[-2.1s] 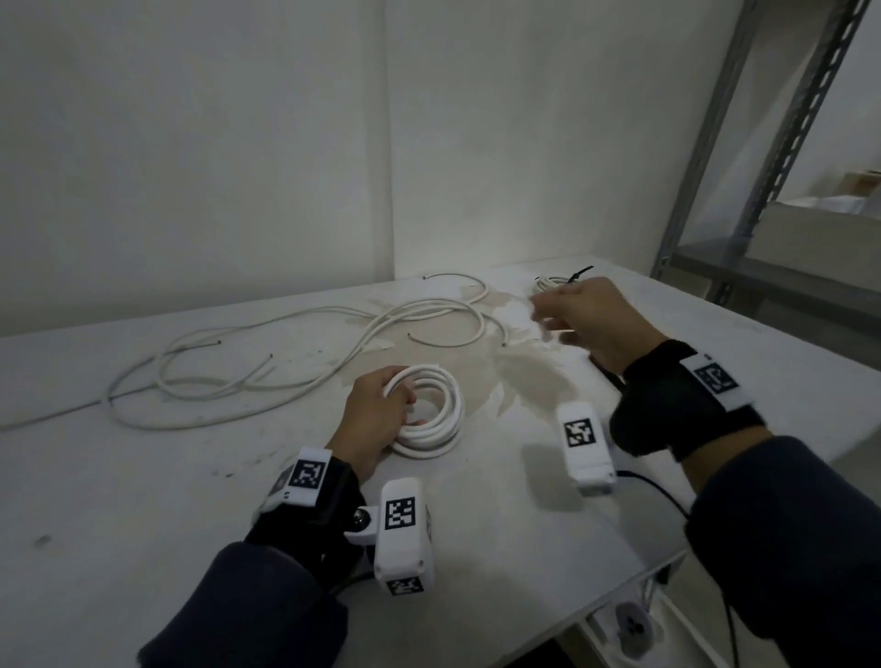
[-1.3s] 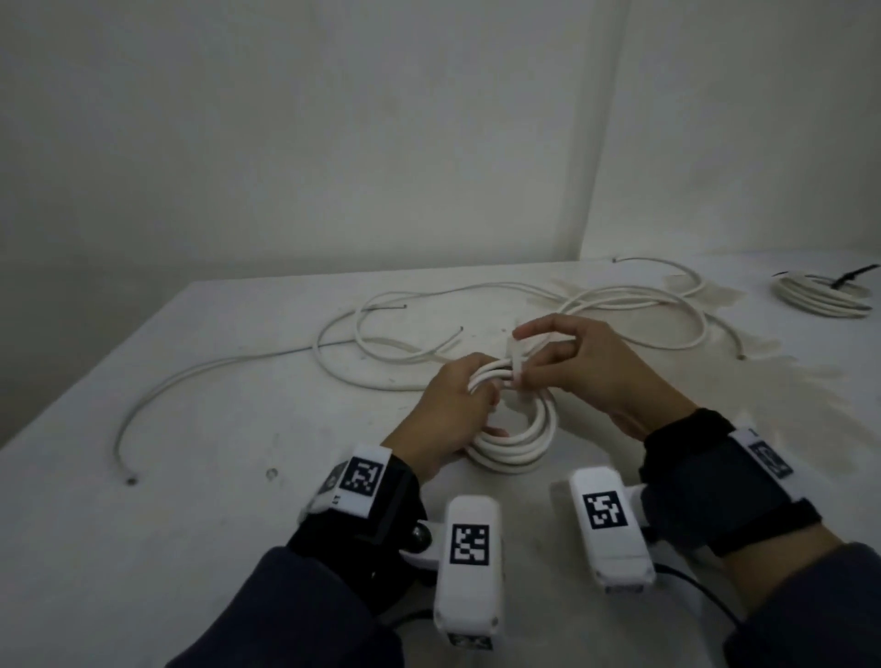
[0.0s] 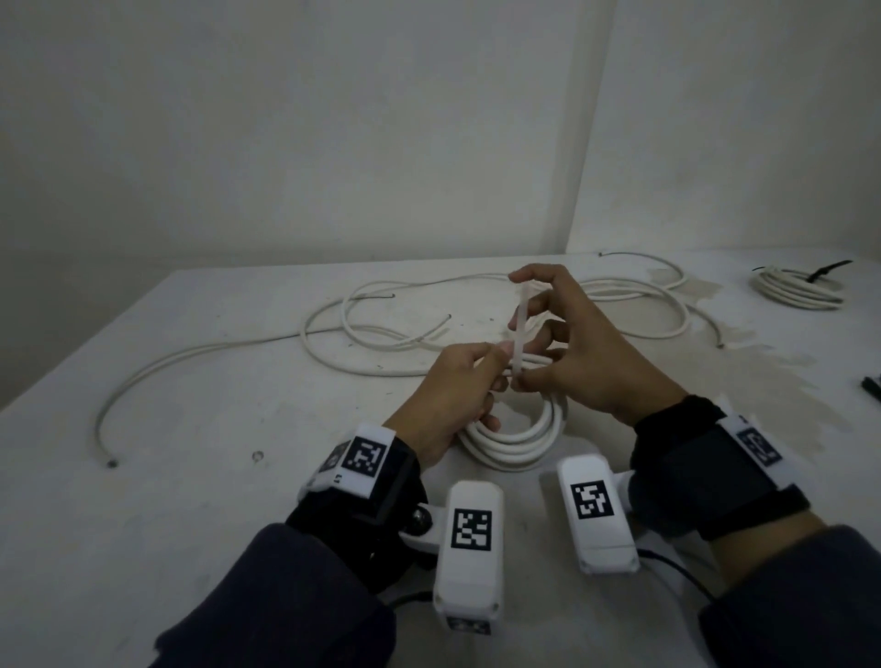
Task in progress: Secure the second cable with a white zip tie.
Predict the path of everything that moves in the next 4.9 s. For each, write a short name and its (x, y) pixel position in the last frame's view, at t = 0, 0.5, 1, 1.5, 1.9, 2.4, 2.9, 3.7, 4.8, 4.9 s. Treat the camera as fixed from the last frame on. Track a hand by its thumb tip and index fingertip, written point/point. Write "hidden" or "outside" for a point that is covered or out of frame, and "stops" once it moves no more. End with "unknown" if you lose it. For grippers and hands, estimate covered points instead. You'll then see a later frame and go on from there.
coiled white cable: (512, 413) (515, 411) (514, 410) (504, 403) (497, 400) (499, 398) (499, 399) (497, 399) (505, 404) (505, 404)
white zip tie: (520, 331) (525, 335) (524, 339) (521, 344) (526, 334) (504, 337) (503, 333) (496, 337) (505, 350) (506, 350)
left hand: (507, 340)/(525, 365) (510, 337)/(527, 363) (509, 332)/(525, 360) (500, 330)/(501, 332) (491, 331)/(501, 324) (488, 328)/(495, 321) (495, 322)/(500, 325) stops
right hand: (512, 383)/(505, 283) (514, 386)/(504, 300) (507, 387)/(507, 309) (538, 303)/(559, 276) (533, 303)/(522, 281) (517, 337)/(510, 346) (502, 330)/(503, 316) (494, 336)/(500, 328) (490, 369)/(505, 333) (493, 368)/(506, 332)

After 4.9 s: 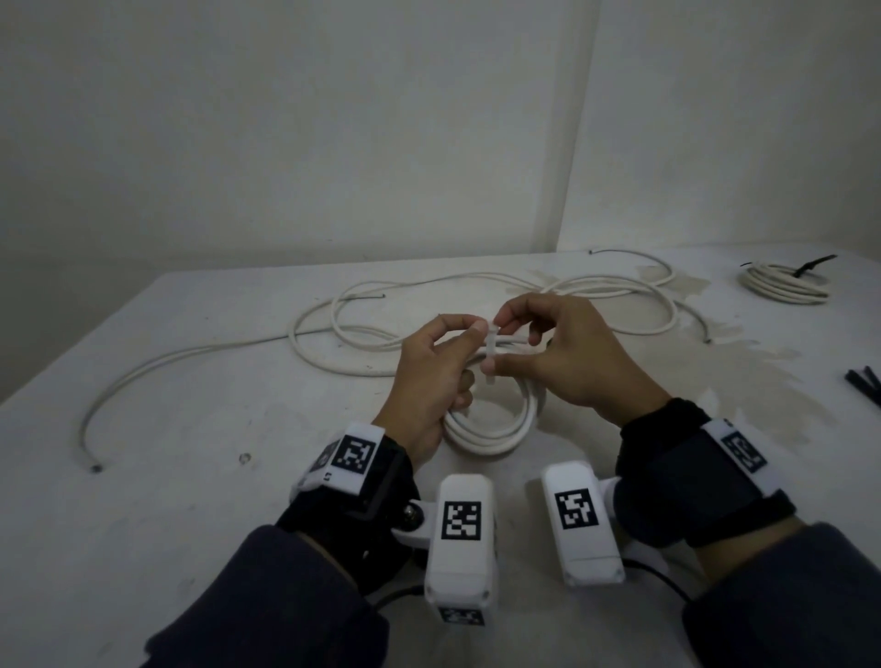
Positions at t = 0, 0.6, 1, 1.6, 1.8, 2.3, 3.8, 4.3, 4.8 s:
coiled white cable: (491, 401) (494, 403) (497, 403) (497, 406) (496, 405) (501, 409) (506, 418) (511, 415) (516, 415)
white zip tie: (491, 347) (491, 347) (493, 344) (498, 351) (497, 352) (505, 362) (515, 354) (526, 346) (538, 337)
left hand: (482, 323)/(483, 326) (486, 323)/(485, 331) (484, 326)/(483, 336) (489, 332)/(493, 340) (489, 328)/(490, 339) (498, 333)/(496, 342) (519, 340)/(514, 356) (526, 341)/(500, 357) (530, 338)/(500, 355)
right hand: (478, 366)/(492, 329) (479, 368)/(499, 334) (477, 354)/(495, 335) (478, 380)/(495, 339) (478, 379)/(493, 338) (511, 332)/(498, 335) (509, 326)/(506, 331) (519, 323)/(518, 328) (522, 327)/(525, 331)

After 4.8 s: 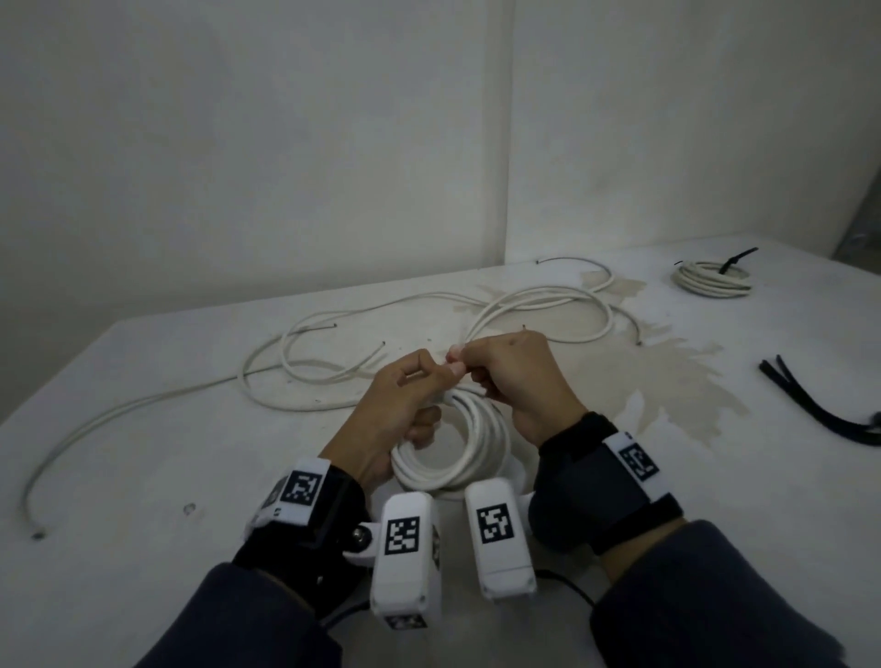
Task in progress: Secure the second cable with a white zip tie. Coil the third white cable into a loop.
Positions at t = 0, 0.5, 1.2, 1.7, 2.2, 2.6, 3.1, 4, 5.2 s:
coiled white cable: (450, 439) (514, 377) (766, 314) (767, 304) stops
white zip tie: (453, 369) (552, 305) hidden hidden hidden (855, 311) (855, 311) hidden hidden
white cable length: (348, 405) (348, 405) (547, 329) (577, 234) (548, 400) (511, 440) (441, 410) (422, 391) (407, 426)
left hand: (458, 365)/(428, 385) (531, 297)/(515, 315) (511, 317)/(503, 300) (541, 230)/(562, 212) (403, 437)/(355, 414) (272, 337)/(260, 332) (285, 204)/(283, 185) (344, 372)/(366, 398) (372, 420)/(389, 411)
right hand: (452, 354)/(453, 358) (535, 340)/(530, 326) (791, 293)/(797, 305) (633, 202)/(611, 257) (689, 281)/(664, 289) (649, 377)/(618, 372) (551, 335)/(545, 341) (474, 330)/(483, 337) (369, 380)/(388, 366)

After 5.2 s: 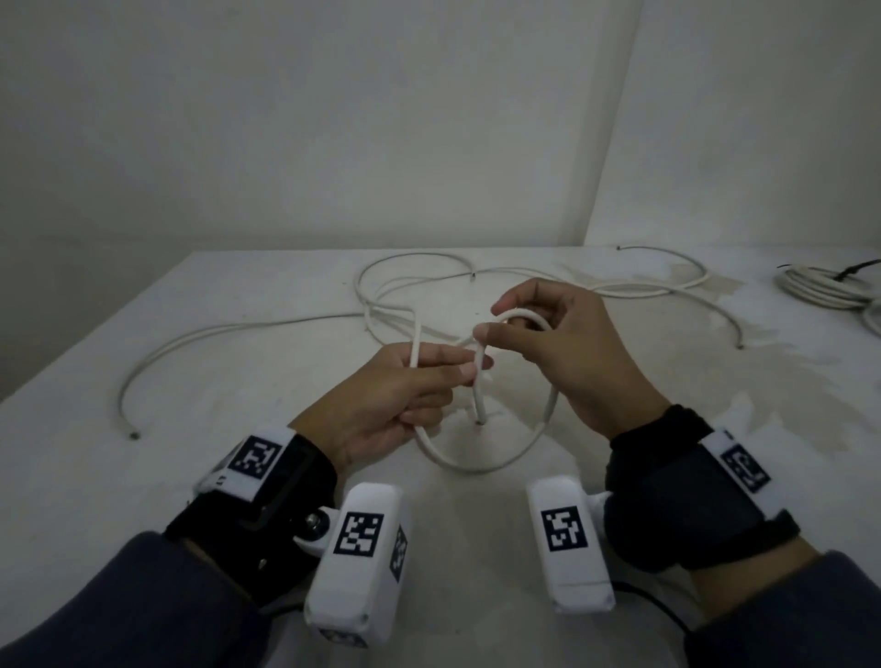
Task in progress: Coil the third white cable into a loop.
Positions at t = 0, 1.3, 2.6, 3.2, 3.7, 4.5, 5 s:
white cable length: (485, 390) (467, 364) (480, 358) (459, 357) (480, 365) (469, 377) (470, 383)
left hand: (467, 373)/(483, 368) (436, 326)/(446, 329) (451, 336)/(467, 315) (454, 285)/(436, 335) (490, 314)/(497, 336) (477, 320)/(468, 350) (502, 321)/(474, 368)
right hand: (475, 329)/(498, 317) (481, 366)/(473, 299) (504, 298)/(520, 320) (486, 323)/(494, 312) (489, 338)/(469, 313) (493, 368)/(493, 361) (490, 356)/(490, 356)

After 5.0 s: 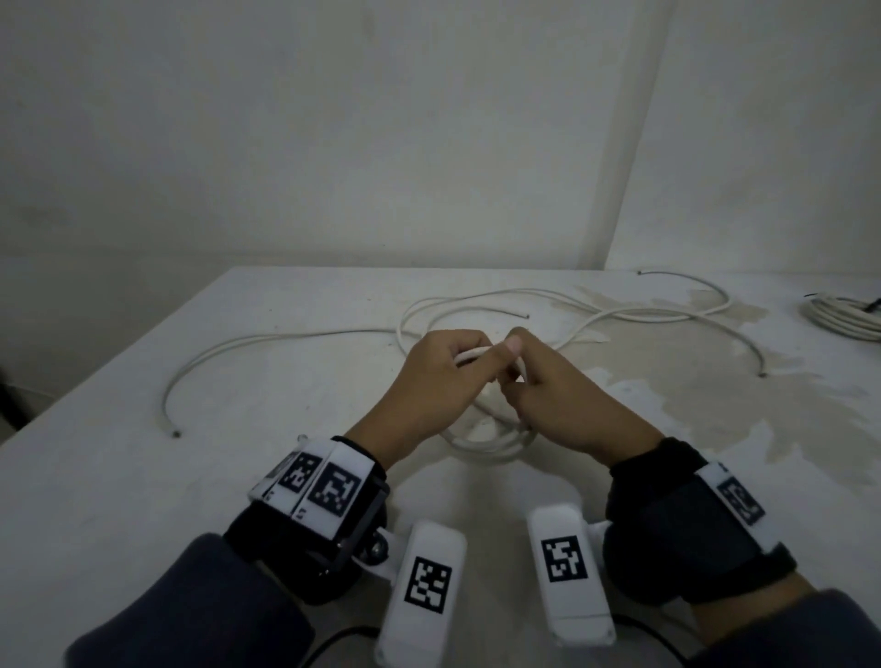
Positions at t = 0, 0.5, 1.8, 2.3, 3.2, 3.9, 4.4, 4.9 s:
white cable length: (487, 398) (489, 377) (522, 340) (567, 312) (508, 373) (483, 375) (466, 351) (454, 358)
left hand: (519, 340)/(491, 384) (476, 305)/(484, 341) (487, 334)/(523, 381) (537, 396)/(540, 425) (463, 326)/(473, 300) (466, 304)/(493, 313) (439, 279)/(470, 286) (415, 280)/(441, 301)
right hand: (507, 373)/(507, 373) (496, 334)/(473, 343) (561, 300)/(565, 318) (613, 288)/(597, 301) (523, 325)/(546, 337) (492, 317)/(525, 281) (523, 303)/(523, 291) (510, 312)/(491, 308)

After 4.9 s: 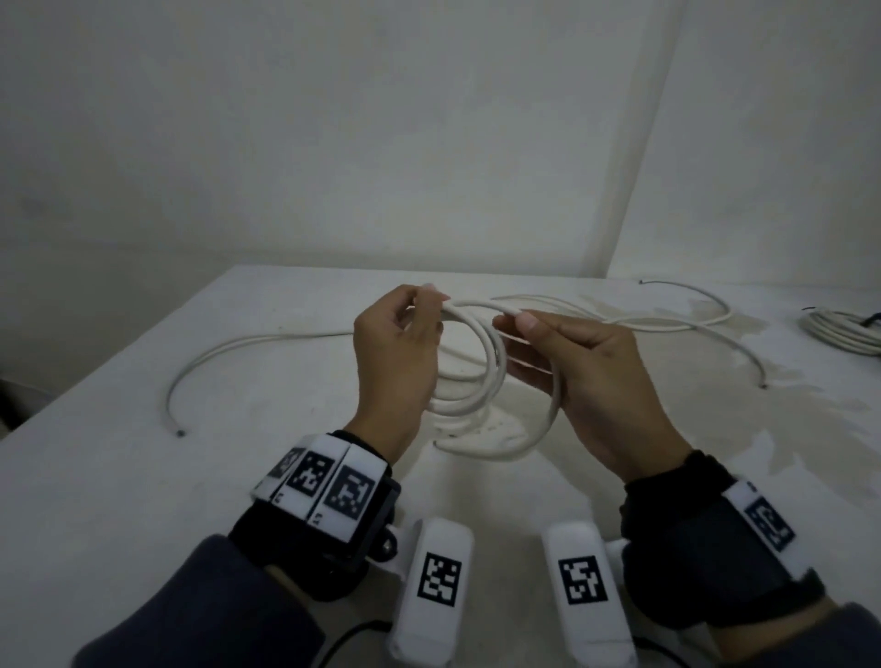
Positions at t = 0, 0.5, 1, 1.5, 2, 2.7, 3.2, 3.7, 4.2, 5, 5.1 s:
white cable length: (465, 364) (470, 369) (475, 376) (498, 385) (561, 351) (495, 363) (497, 373) (491, 380) (503, 388) (491, 419) (489, 420)
left hand: (428, 285)/(454, 307) (426, 292)/(444, 318) (442, 293)/(457, 320) (471, 315)/(470, 343) (478, 312)/(482, 301) (439, 310)/(452, 308) (464, 317)/(499, 312) (473, 326)/(507, 324) (478, 331)/(496, 334) (487, 360)/(491, 375) (487, 362)/(487, 374)
right hand: (523, 319)/(503, 315) (494, 344)/(477, 312) (495, 329)/(487, 325) (517, 326)/(490, 347) (602, 326)/(588, 336) (532, 323)/(510, 342) (522, 326)/(497, 318) (510, 339)/(497, 332) (505, 348)/(493, 334) (493, 393)/(502, 377) (492, 396)/(500, 380)

